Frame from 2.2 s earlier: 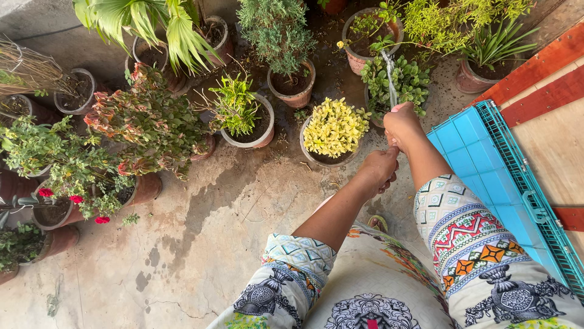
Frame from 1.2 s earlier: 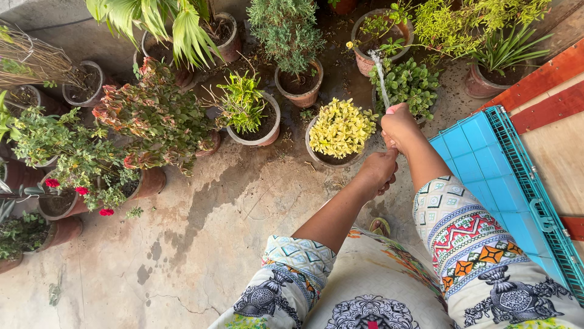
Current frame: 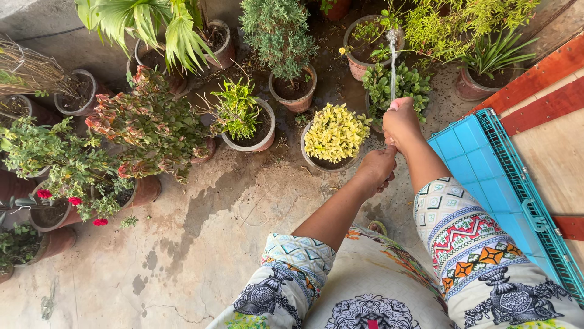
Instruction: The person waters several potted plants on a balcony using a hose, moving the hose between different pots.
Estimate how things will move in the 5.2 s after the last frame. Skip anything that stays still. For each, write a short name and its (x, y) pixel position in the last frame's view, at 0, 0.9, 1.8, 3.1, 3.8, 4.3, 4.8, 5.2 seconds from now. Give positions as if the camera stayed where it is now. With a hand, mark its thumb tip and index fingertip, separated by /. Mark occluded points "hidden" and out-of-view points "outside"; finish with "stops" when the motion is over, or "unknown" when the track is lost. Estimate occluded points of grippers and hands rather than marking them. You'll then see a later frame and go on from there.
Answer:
pink garden hose: (391, 142) (385, 146) (387, 148) (392, 147) (390, 148) (391, 141) (413, 121) (439, 103)
left hand: (394, 141)/(392, 167) (387, 145)/(385, 171) (389, 148)/(387, 173) (393, 147)/(392, 173) (394, 146)/(392, 173) (394, 142)/(392, 166) (418, 117)/(419, 142) (449, 98)/(452, 123)
right hand: (391, 111)/(394, 105) (381, 120)/(384, 112) (384, 125)/(388, 114) (391, 123)/(396, 115) (387, 123)/(389, 113) (387, 116)/(388, 107) (406, 97)/(408, 86) (426, 81)/(424, 72)

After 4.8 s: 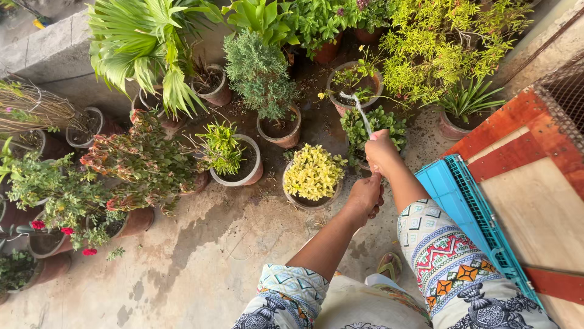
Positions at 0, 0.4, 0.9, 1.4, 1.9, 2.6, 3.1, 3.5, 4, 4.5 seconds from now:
pink garden hose: (376, 171) (402, 154) (408, 133) (417, 121) (456, 113) (458, 116) (457, 115) (455, 117) stops
left hand: (377, 168)/(379, 192) (407, 152)/(410, 176) (412, 128)/(414, 150) (419, 117)/(420, 138) (459, 110)/(458, 132) (462, 110)/(459, 137) (460, 112)/(458, 135) (458, 114)/(456, 137) (456, 115)/(454, 136) (454, 117)/(451, 137)
right hand: (372, 148)/(374, 138) (392, 132)/(391, 124) (398, 111)/(400, 105) (413, 101)/(416, 94) (457, 89)/(463, 80) (460, 89)/(464, 85) (457, 90)/(460, 84) stops

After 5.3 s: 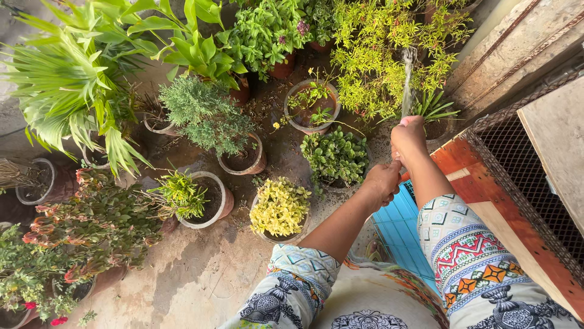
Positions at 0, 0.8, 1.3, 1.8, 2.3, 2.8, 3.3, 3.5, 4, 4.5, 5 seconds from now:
pink garden hose: (397, 157) (428, 120) (436, 111) (433, 107) (431, 87) (429, 76) (427, 79) (427, 80) (427, 83) stops
left hand: (398, 155)/(397, 182) (431, 120)/(429, 146) (440, 110)/(438, 138) (438, 106)/(434, 133) (435, 89)/(431, 116) (432, 78)/(428, 107) (429, 83)/(424, 107) (430, 84)/(423, 108) (432, 82)/(423, 108) (428, 86)/(420, 110) (430, 87)/(423, 117)
right hand: (398, 129)/(404, 121) (441, 81)/(446, 75) (447, 73)/(453, 67) (444, 70)/(451, 62) (445, 53)/(451, 40) (449, 35)/(449, 32) (446, 38)/(447, 34) (444, 44)/(449, 35) (445, 41)/(447, 37) (443, 43)/(444, 41) (442, 46)/(448, 41)

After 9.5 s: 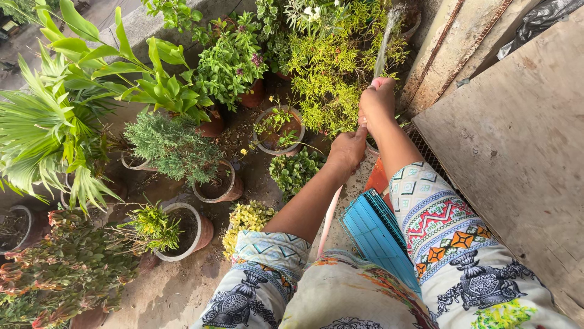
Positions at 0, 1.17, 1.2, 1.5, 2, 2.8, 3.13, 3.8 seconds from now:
pink garden hose: (363, 123) (364, 129) (364, 129) (369, 132) (360, 164) (345, 179) (345, 182) (339, 185)
left hand: (365, 123)/(364, 149) (366, 127)/(366, 152) (367, 127)/(366, 151) (370, 131)/(372, 155) (361, 165)/(365, 189) (344, 179)/(343, 206) (343, 182)/(349, 205) (339, 185)/(346, 209)
right hand: (371, 88)/(375, 82) (372, 91)/(376, 87) (372, 91)/(376, 87) (377, 94)/(380, 91) (359, 134)/(359, 134) (345, 147)/(347, 146) (345, 149)/(347, 148) (339, 153)/(342, 152)

